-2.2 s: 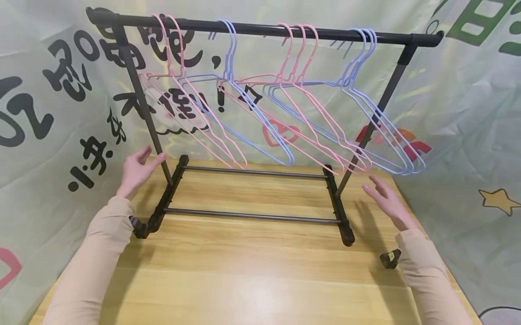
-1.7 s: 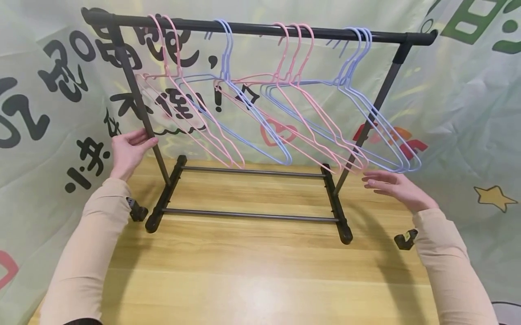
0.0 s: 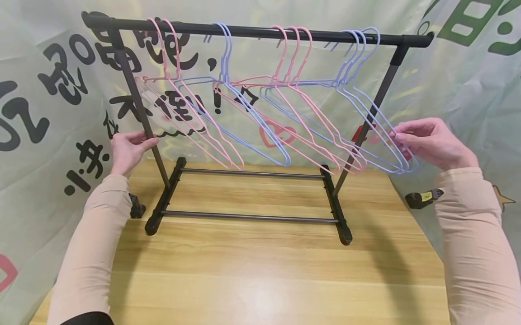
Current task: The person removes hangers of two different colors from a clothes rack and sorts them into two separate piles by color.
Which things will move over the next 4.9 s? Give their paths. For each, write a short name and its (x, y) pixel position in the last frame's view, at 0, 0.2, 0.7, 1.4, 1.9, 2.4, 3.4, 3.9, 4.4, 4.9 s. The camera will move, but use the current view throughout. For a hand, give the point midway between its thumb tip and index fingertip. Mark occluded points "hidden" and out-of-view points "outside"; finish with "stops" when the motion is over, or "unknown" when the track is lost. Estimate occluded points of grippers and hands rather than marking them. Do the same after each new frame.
blue wire hanger: (357, 113) (358, 112) (357, 108) (358, 101) (364, 98) (369, 100) (374, 145) (381, 172) (384, 187) (388, 190)
right hand: (401, 137) (404, 136) (402, 140) (397, 138) (397, 137) (398, 139) (398, 183) (403, 211) (406, 232) (406, 236)

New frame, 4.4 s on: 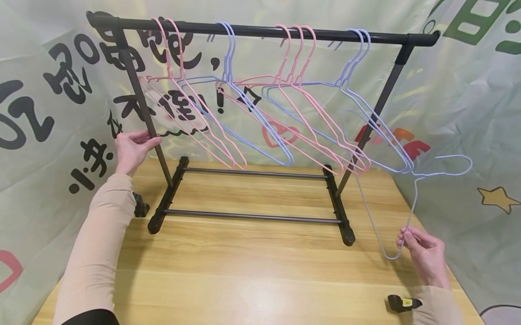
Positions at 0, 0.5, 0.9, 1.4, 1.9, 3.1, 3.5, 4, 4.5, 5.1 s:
blue wire hanger: (388, 188) (392, 191) (398, 190) (388, 200) (379, 214) (374, 223) stops
blue wire hanger: (348, 114) (348, 114) (348, 114) (348, 114) (348, 114) (348, 114) (347, 114) (351, 114) (359, 115) (363, 115)
right hand: (410, 233) (411, 237) (410, 237) (405, 236) (400, 242) (404, 173) (396, 141) (400, 147) (415, 152) (413, 154)

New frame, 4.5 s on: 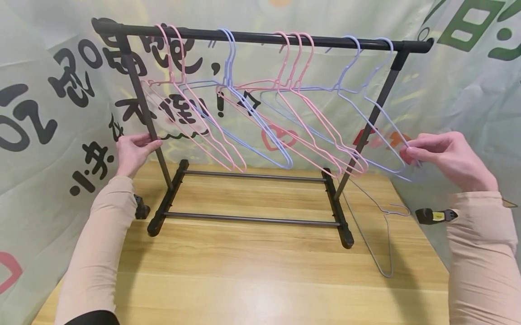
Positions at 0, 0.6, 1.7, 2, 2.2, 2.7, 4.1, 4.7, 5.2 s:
blue wire hanger: (357, 119) (361, 118) (363, 108) (366, 111) (368, 115) (374, 139) (400, 178) (393, 189) (383, 205)
right hand: (412, 155) (409, 157) (401, 152) (402, 157) (403, 162) (409, 185) (418, 229) (410, 234) (405, 241)

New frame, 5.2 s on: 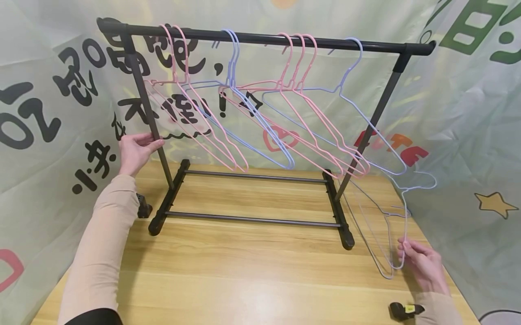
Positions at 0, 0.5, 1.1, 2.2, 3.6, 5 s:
blue wire hanger: (384, 207) (378, 217) (375, 225) stops
blue wire hanger: (340, 118) (340, 118) (340, 118) (334, 119) (355, 115) (365, 127)
right hand: (406, 243) (403, 250) (408, 198) (381, 152) (395, 156) (397, 173)

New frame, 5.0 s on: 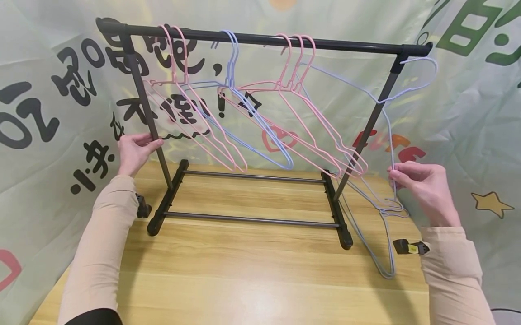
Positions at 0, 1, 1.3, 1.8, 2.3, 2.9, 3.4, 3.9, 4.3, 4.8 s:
blue wire hanger: (363, 127) (377, 172) (381, 184) (386, 193) (394, 197) (381, 213) (375, 222) stops
right hand: (394, 173) (399, 219) (399, 228) (403, 238) (408, 244) (400, 249) (401, 249) (378, 196) (357, 157) (344, 151)

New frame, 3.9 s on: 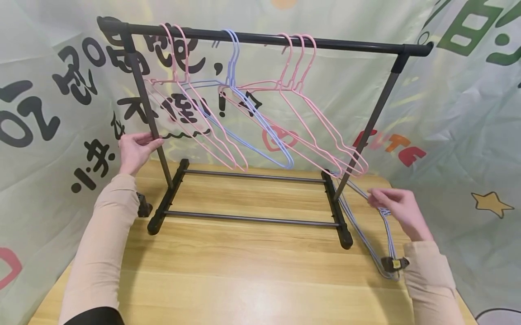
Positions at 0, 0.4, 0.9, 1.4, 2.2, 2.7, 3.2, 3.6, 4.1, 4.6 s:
pink wire hanger: (302, 118) (302, 118) (302, 120) (304, 119) (343, 122) (356, 123) (365, 118) (365, 129) (341, 172) (303, 214)
right hand: (378, 196) (357, 157) (345, 151) (347, 151) (390, 156) (400, 157) (404, 160) (403, 173) (385, 207) (349, 240)

